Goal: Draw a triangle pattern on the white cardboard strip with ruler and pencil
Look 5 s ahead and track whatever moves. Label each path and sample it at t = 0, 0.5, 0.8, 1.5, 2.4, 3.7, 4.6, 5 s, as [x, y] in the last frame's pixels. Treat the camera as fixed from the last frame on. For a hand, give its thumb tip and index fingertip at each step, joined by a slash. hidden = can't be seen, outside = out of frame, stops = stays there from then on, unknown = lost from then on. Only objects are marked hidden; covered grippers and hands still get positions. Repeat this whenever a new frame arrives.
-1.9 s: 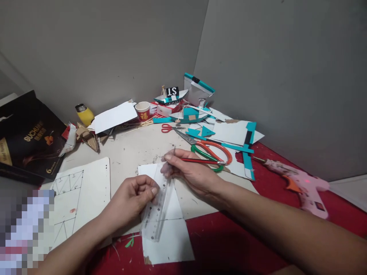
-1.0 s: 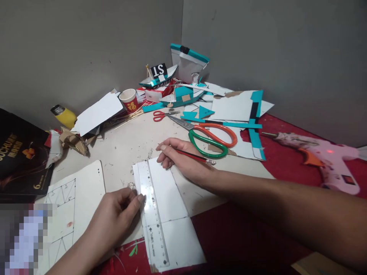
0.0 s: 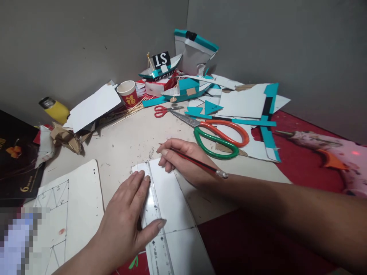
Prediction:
clear plastic ruler: [153, 216] [145, 214] [139, 206] [126, 211] [125, 219] [145, 213] [141, 207] [141, 213]
red and black pencil: [194, 160] [193, 164] [192, 164] [193, 165] [192, 167] [186, 165] [189, 166] [210, 144]
left hand: [159, 218]/[150, 180] [149, 212]/[140, 176] [140, 206]/[139, 175] [135, 193]/[135, 196] [132, 194]/[134, 193] [147, 188]/[133, 163] [144, 183]/[131, 160] [143, 186]/[133, 160]
right hand: [161, 151]/[159, 155] [161, 156]/[158, 157] [161, 158]/[158, 159] [162, 160]/[158, 159] [160, 159]/[157, 161] [159, 157]/[157, 161] [158, 157]/[156, 161] [166, 144]/[158, 147]

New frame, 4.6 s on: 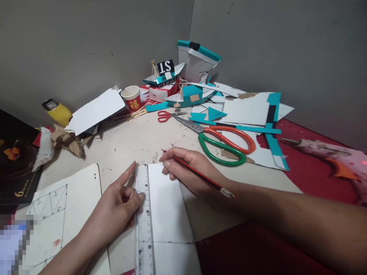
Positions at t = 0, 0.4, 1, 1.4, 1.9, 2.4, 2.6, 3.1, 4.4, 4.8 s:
clear plastic ruler: [144, 216] [144, 223] [144, 222] [144, 222] [144, 222] [144, 220] [145, 220] [144, 220] [149, 222] [172, 215]
red and black pencil: [197, 173] [221, 150] [196, 182] [195, 184] [195, 187] [197, 188] [196, 187] [195, 187] [235, 177] [236, 164]
left hand: [148, 190]/[133, 165] [147, 193]/[135, 164] [148, 192]/[137, 164] [148, 194]/[137, 165] [149, 193]/[136, 165] [149, 193]/[137, 164] [149, 193]/[137, 164] [149, 193]/[137, 165] [152, 196]/[135, 164] [176, 188]/[152, 160]
right hand: [163, 162]/[161, 166] [173, 148]/[164, 152] [163, 191]/[160, 190] [165, 192]/[163, 195] [163, 192]/[161, 195] [165, 191]/[164, 196] [164, 191]/[162, 194] [163, 189]/[162, 194] [188, 180]/[181, 176] [194, 169]/[190, 165]

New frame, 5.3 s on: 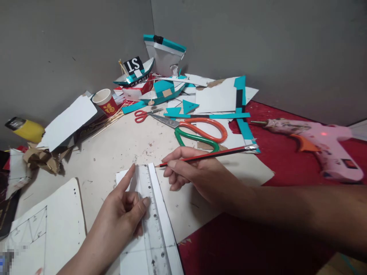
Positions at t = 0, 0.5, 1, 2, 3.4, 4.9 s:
clear plastic ruler: [151, 215] [151, 214] [153, 220] [153, 222] [150, 223] [145, 191]
red and black pencil: [205, 157] [205, 157] [207, 178] [205, 187] [217, 184] [193, 199]
left hand: [153, 192]/[133, 167] [153, 193]/[132, 168] [153, 194]/[134, 167] [151, 195]/[135, 166] [148, 194]/[134, 165] [117, 207]/[123, 190]
right hand: [167, 167]/[165, 167] [167, 165]/[164, 166] [169, 190]/[166, 195] [168, 192]/[162, 198] [169, 188]/[163, 194] [166, 192]/[159, 188]

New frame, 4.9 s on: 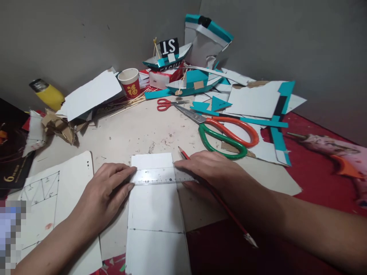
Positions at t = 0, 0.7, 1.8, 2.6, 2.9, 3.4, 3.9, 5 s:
clear plastic ruler: [161, 176] [160, 188] [151, 174] [151, 196] [154, 194] [154, 191] stops
red and black pencil: [213, 192] [218, 203] [215, 220] [212, 208] [213, 207] [219, 209] [216, 203] [197, 192]
left hand: [130, 184]/[138, 170] [131, 197]/[137, 180] [164, 183]/[154, 196] [147, 241]/[163, 222] [153, 229]/[153, 198] [155, 235]/[153, 198] [154, 233]/[152, 196] [156, 231]/[153, 196]
right hand: [184, 180]/[176, 176] [191, 194]/[175, 180] [186, 226]/[174, 181] [194, 198]/[176, 192] [191, 202]/[179, 194] [193, 191]/[172, 181] [189, 189]/[172, 177] [197, 200]/[175, 195]

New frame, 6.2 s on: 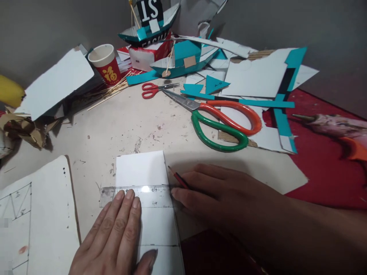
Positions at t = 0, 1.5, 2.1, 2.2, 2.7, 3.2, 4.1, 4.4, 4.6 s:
red and black pencil: [192, 192] [167, 137] [162, 143] [153, 154] [140, 159] [132, 158] [116, 169] [120, 170] [124, 171]
left hand: [146, 243]/[139, 204] [150, 247]/[141, 205] [150, 245]/[142, 205] [150, 246]/[142, 205] [147, 245]/[140, 205] [149, 248]/[140, 205] [148, 247]/[142, 210] [148, 249]/[141, 211] [150, 250]/[142, 211]
right hand: [186, 202]/[172, 197] [133, 147]/[137, 157] [130, 164]/[134, 169] [125, 178]/[128, 181] [119, 181]/[122, 188] [117, 183]/[121, 188] [116, 188]/[118, 192] [122, 188]/[123, 194] [125, 188]/[128, 196]

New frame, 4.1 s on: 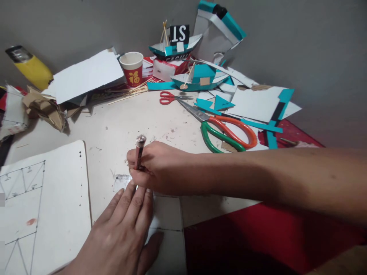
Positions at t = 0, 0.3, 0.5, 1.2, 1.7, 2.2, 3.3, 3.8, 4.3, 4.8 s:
clear plastic ruler: [152, 190] [153, 191] [153, 191] [152, 186] [155, 187] [155, 189] [156, 193] [157, 201] [171, 186] [168, 156]
red and black pencil: [139, 155] [143, 156] [145, 158] [164, 157] [186, 156] [203, 157] [262, 178] [224, 209] [249, 219] [244, 186]
left hand: [156, 228]/[152, 196] [156, 229]/[151, 198] [156, 231]/[152, 197] [155, 231]/[153, 193] [157, 228]/[155, 194] [154, 224]/[155, 195] [153, 229]/[155, 201] [154, 233]/[157, 213] [110, 178]/[113, 169] [130, 189]/[131, 174]
right hand: [136, 172]/[141, 173] [141, 173]/[145, 176] [143, 173]/[148, 179] [157, 173]/[164, 181] [166, 173]/[177, 183] [171, 172]/[187, 182] [200, 167]/[190, 171] [198, 199]/[189, 190] [213, 202]/[203, 205] [197, 178]/[192, 183]

